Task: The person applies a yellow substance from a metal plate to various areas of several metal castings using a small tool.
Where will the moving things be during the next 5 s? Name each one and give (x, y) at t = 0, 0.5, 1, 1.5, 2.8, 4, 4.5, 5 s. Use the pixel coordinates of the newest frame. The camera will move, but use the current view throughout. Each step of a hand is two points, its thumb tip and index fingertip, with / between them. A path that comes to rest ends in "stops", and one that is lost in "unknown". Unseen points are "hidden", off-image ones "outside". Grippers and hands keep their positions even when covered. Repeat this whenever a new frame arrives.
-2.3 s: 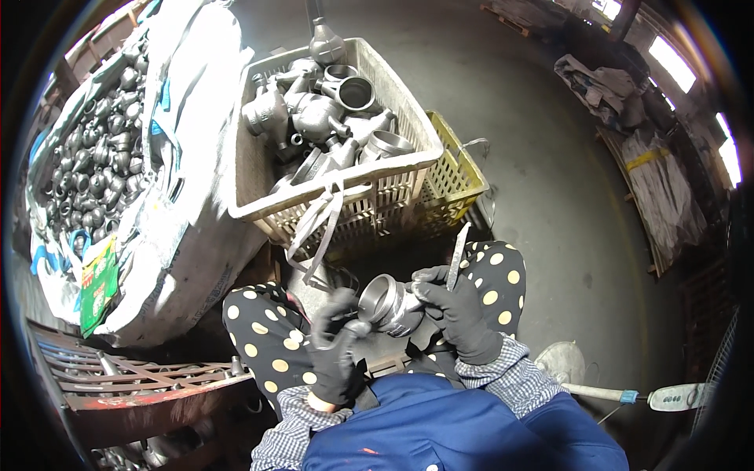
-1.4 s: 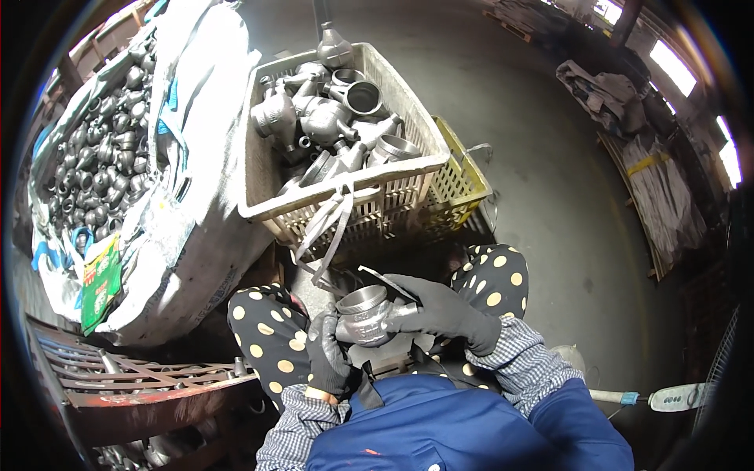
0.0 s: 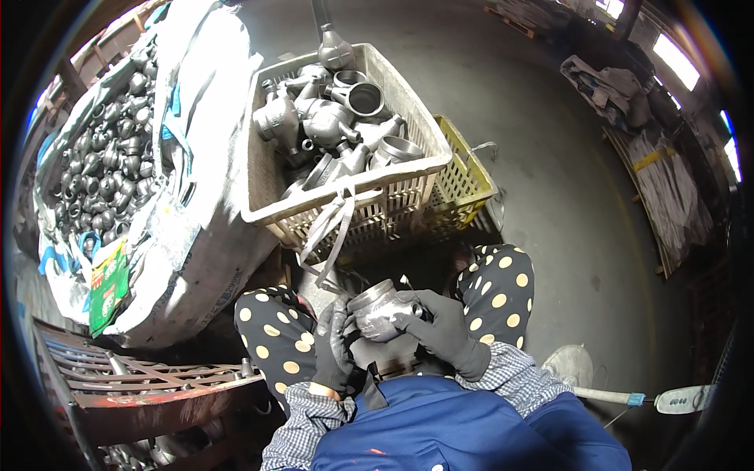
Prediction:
silver metal valve casting: (379, 313) (389, 305) (407, 303) (415, 302) (387, 301) (388, 308) (392, 311) (357, 335)
small flat metal spatula: (409, 288) (415, 314) (436, 303) (457, 291) (441, 263) (429, 269) (433, 264) (424, 251)
left hand: (340, 308)/(350, 300) (396, 301)/(363, 282) (403, 304)/(380, 279) (397, 313)/(387, 283) (348, 300)/(348, 289) (340, 297)/(347, 290) (354, 307)/(361, 300) (345, 347)/(341, 314)
right hand: (399, 318)/(402, 294) (400, 327)/(406, 300) (417, 329)/(426, 301) (432, 316)/(435, 292) (422, 287)/(413, 284) (420, 284)/(411, 285) (420, 286)/(416, 291) (406, 275)/(388, 274)

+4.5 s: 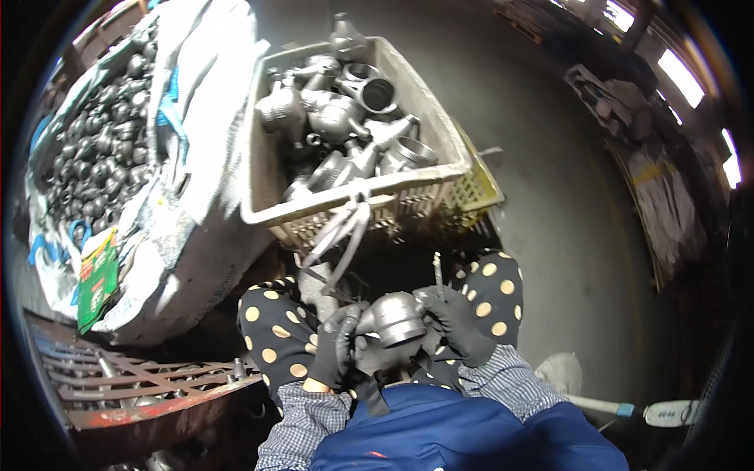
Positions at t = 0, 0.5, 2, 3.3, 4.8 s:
silver metal valve casting: (395, 319) (361, 345) hidden hidden hidden
small flat metal spatula: (438, 273) (436, 263) (490, 209) (431, 235) (368, 308)
rectangular metal plate with yellow paste: (164, 230) (164, 230) (164, 230) (164, 230) (193, 259)
left hand: (356, 313)/(362, 305) (348, 356)/(342, 320) (323, 221)/(297, 181) (312, 213)/(308, 189) (225, 298)/(219, 283)
right hand: (425, 294)/(419, 299) (416, 287)/(396, 283) (485, 224)/(482, 203) (432, 236)/(423, 226) (390, 320)/(376, 305)

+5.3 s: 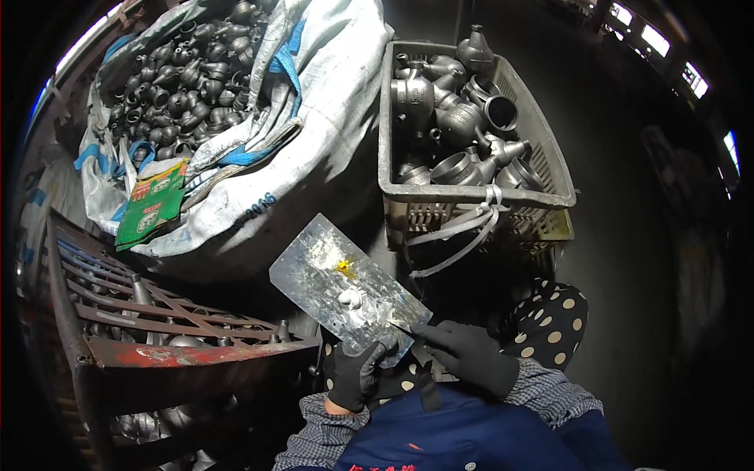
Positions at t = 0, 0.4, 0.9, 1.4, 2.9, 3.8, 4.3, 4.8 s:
small flat metal spatula: (406, 331) (400, 345) (411, 324) (396, 342) (427, 302) (499, 251) (497, 260) (496, 261)
rectangular metal plate with yellow paste: (349, 288) (348, 291) (354, 288) (359, 289) (368, 290) (347, 271) stops
left hand: (379, 348)/(382, 332) (382, 347)/(378, 333) (381, 345)/(380, 334) (383, 346)/(377, 334) (372, 349)/(375, 337) (349, 335)/(355, 313) (349, 331)/(354, 312) (348, 329)/(353, 309)
right hand: (434, 351)/(416, 330) (420, 357)/(406, 337) (427, 345)/(414, 327) (413, 347)/(402, 330) (436, 327)/(432, 309) (501, 258)/(494, 273) (502, 260)/(497, 268) (500, 255)/(493, 261)

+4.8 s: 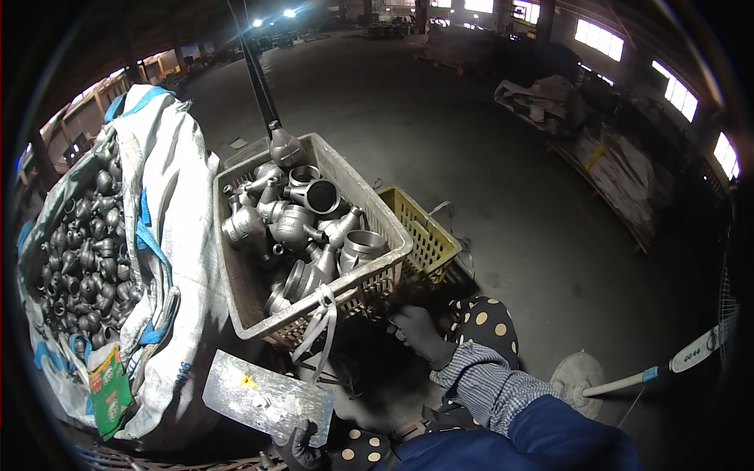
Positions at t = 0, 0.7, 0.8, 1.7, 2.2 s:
small flat metal spatula: (390, 321) (390, 312) (390, 324) (360, 378) (327, 410)
rectangular metal plate with yellow paste: (267, 398) (265, 400) (267, 399) (292, 395) (295, 401)
left hand: (306, 437)/(300, 420) (307, 440)/(300, 422) (307, 441)/(301, 422) (330, 437)/(321, 427) (342, 443)/(332, 429)
right hand: (391, 315)/(388, 323) (395, 316)/(396, 328) (391, 324)/(390, 330) (388, 392)/(372, 374) (365, 418)/(337, 409)

